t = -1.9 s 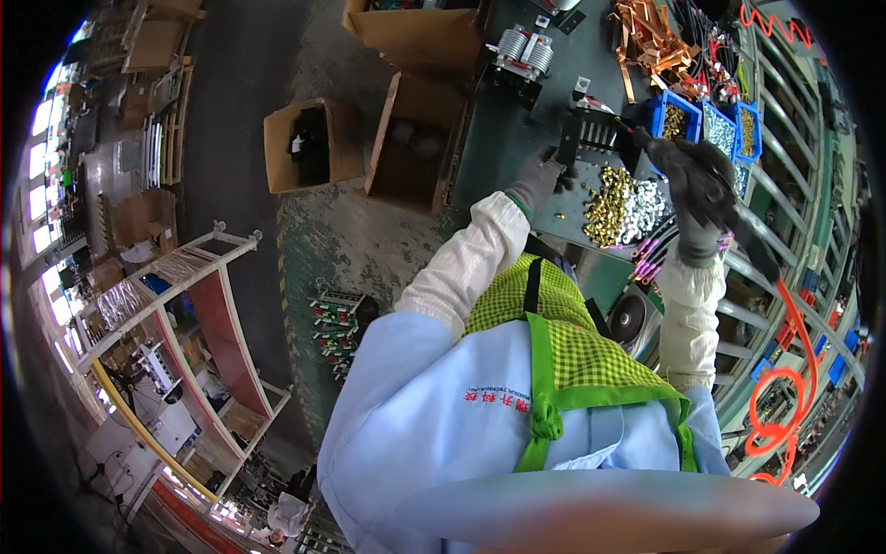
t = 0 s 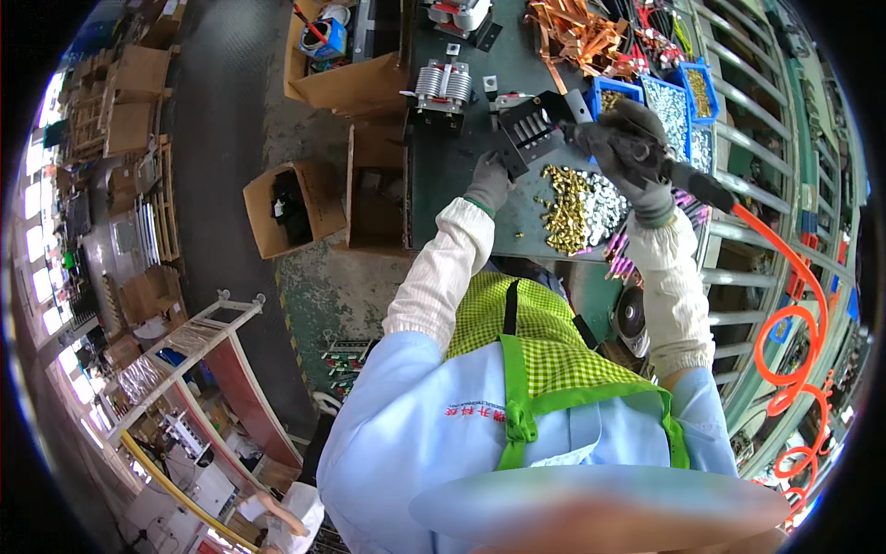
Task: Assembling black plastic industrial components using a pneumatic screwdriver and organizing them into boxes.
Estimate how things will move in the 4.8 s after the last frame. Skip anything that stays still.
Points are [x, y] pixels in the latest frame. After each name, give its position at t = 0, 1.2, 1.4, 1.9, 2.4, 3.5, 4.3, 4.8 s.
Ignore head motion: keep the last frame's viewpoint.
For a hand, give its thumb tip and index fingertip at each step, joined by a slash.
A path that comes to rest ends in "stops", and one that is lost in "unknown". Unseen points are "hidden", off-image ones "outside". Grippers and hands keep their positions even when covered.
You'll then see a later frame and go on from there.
black pneumatic screwdriver with orange hose: [644, 157] [616, 144] [620, 145] [620, 210] [621, 201] [582, 211] [550, 211] [558, 202]
transformer component with black base: [533, 129] [502, 129] [502, 129] [502, 129] [502, 129] [502, 129] [516, 121] [523, 121]
left hand: [512, 167]/[516, 155] [473, 142]/[475, 144] [513, 146]/[524, 154] [513, 133]/[526, 148] [506, 137]/[520, 149] [479, 150]/[489, 155] [492, 115]/[485, 124] [491, 114]/[485, 122]
right hand: [595, 144]/[615, 106] [569, 134]/[594, 96] [572, 134]/[599, 97] [581, 201]/[612, 157] [584, 191]/[610, 151] [551, 194]/[560, 161] [523, 187]/[522, 168] [524, 187]/[528, 158]

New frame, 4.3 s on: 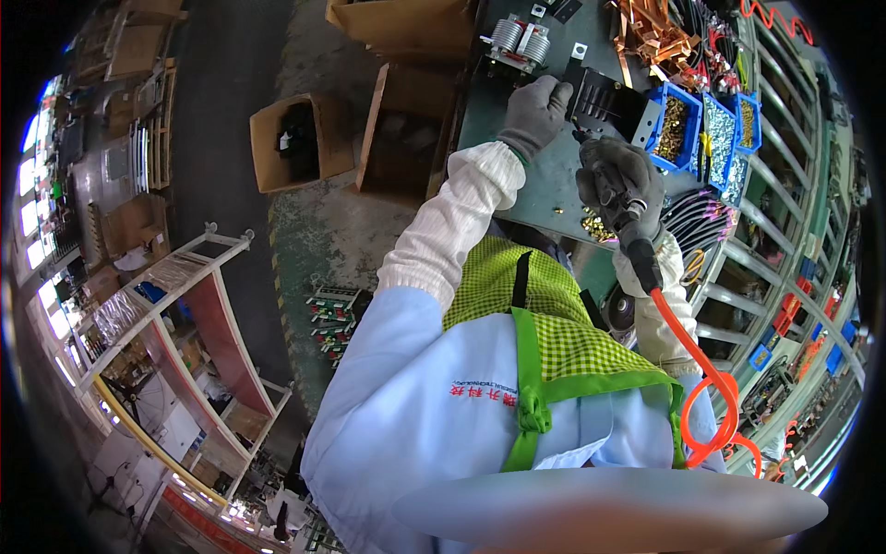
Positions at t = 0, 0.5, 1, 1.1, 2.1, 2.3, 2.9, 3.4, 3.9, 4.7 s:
black pneumatic screwdriver with orange hose: [619, 198] [629, 192] [685, 184] [695, 188] [694, 228] [689, 235] [674, 223] [649, 216] [657, 202] [725, 241]
left hand: [569, 87]/[557, 93] [569, 85]/[558, 91] [539, 130]/[541, 130] [558, 145]/[563, 142] [584, 129]/[596, 138] [587, 132]/[599, 147] [588, 128]/[594, 139] [580, 116]/[578, 130] [581, 125]/[582, 133] [579, 98]/[602, 116]
right hand: [596, 167]/[601, 149] [598, 168]/[609, 141] [649, 155]/[673, 132] [658, 157]/[681, 132] [671, 214]/[701, 183] [663, 219]/[693, 189] [651, 199]/[673, 178] [617, 189]/[639, 166] [632, 180]/[646, 155] [698, 220]/[734, 186]

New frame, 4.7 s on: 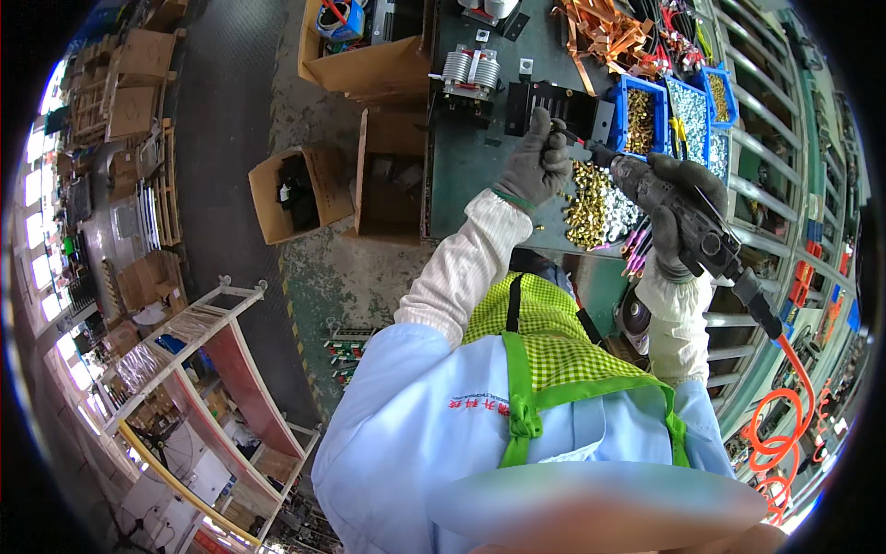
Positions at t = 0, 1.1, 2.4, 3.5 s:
black pneumatic screwdriver with orange hose: [692, 226] [613, 132] [675, 104] [654, 131]
transformer component with black base: [556, 111] [556, 111] [582, 114] [560, 112]
left hand: [532, 114]/[557, 127] [534, 115]/[512, 88] [567, 113]/[577, 81] [536, 93]/[542, 69]
right hand: [657, 210]/[691, 165] [570, 118]/[582, 83] [624, 92]/[642, 60] [609, 112]/[624, 94]

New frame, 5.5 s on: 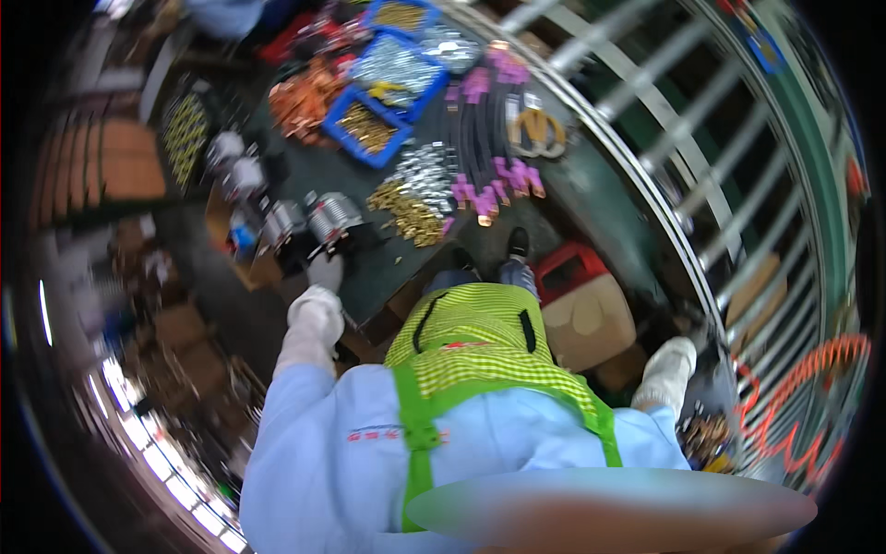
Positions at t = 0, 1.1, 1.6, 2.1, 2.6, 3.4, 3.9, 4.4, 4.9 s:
transformer component with black base: [336, 222] [363, 203] [307, 173] [316, 186] [293, 189] stops
transformer component with black base: [284, 226] [284, 226] [284, 226] [284, 226] [284, 226] [289, 243] [302, 261] [310, 264] [318, 260]
yellow-handled pliers: [386, 94] [386, 94] [386, 94] [386, 94] [386, 94] [386, 94] [386, 94] [401, 82] [375, 131]
left hand: [334, 253]/[329, 248] [373, 216]/[376, 218] [346, 200]/[296, 195] [353, 205]/[308, 206] [257, 250]/[264, 248] [297, 258]/[288, 246] [338, 269]/[305, 263] [324, 286]/[286, 285] [308, 253]/[296, 238]
right hand: [699, 315]/[700, 308] [337, 179]/[348, 191] [289, 155]/[297, 146] [311, 174]/[302, 165] [268, 200]/[264, 185] [279, 229]/[278, 226] [294, 267]/[283, 242] [409, 96]/[425, 82] [388, 148]/[403, 149]

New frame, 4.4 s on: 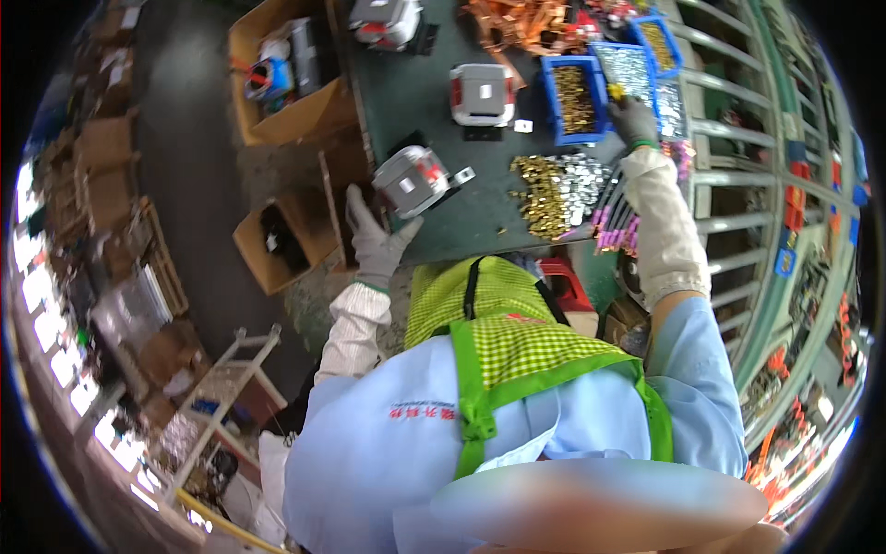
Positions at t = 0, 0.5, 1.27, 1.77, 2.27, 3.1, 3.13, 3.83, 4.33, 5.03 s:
transformer component with black base: [482, 96] [482, 96] [482, 96] [482, 96] [482, 96] [482, 96] [482, 96] [482, 96] [486, 96] [478, 118]
transformer component with black base: [413, 180] [422, 180] [419, 181] [423, 181] [427, 179] [425, 172] [425, 171] [420, 180] [430, 198] [430, 198]
yellow-handled pliers: [616, 91] [623, 145] [477, 211] [474, 198] [484, 196] [483, 184] [482, 184] [529, 195] [551, 151] [533, 141]
left hand: [421, 218]/[355, 184] [436, 174]/[419, 140] [437, 167]/[424, 157] [436, 166]/[424, 156] [442, 164]/[429, 153] [449, 199]/[414, 137] [449, 199]/[415, 137] [443, 207]/[412, 148] [494, 114]/[502, 60] [498, 100]/[484, 85]
right hand: [608, 105]/[621, 104] [614, 163]/[606, 163] [490, 229]/[468, 228] [473, 206]/[469, 222] [498, 227]/[486, 224] [501, 214]/[515, 217] [501, 213]/[517, 215] [553, 222]/[529, 219] [571, 175]/[534, 161] [520, 156]/[511, 170]

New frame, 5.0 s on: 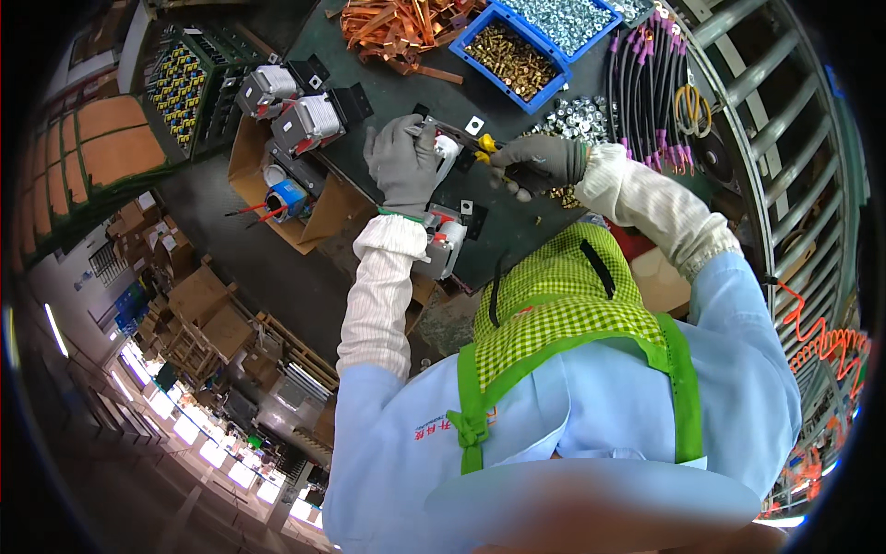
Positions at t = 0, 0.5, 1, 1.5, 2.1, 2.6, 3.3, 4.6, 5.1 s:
transformer component with black base: [433, 154] [434, 155] [434, 150] [441, 147] [438, 146] [437, 151] [419, 158] [450, 223] [450, 223]
yellow-handled pliers: [485, 147] [487, 154] [501, 145] [467, 139] [497, 153] [532, 15] [542, 19] hidden hidden
thin red paintbrush: [273, 213] [273, 213] [273, 213] [273, 213] [273, 213] [273, 213] hidden [255, 205] [280, 204]
left hand: [434, 128]/[417, 120] [441, 129]/[424, 121] [450, 127]/[425, 109] [467, 148]/[423, 111] [465, 146]/[428, 112] [469, 156]/[401, 112] [435, 171]/[396, 129] [398, 272]/[389, 264] [419, 268]/[414, 261]
right hand: [495, 158]/[496, 175] [510, 171]/[505, 184] [525, 161]/[535, 169] [514, 157]/[537, 149] [545, 162]/[540, 155] [554, 45]/[554, 16] [615, 140]/[621, 120] [281, 198]/[255, 203] [275, 205]/[276, 197]

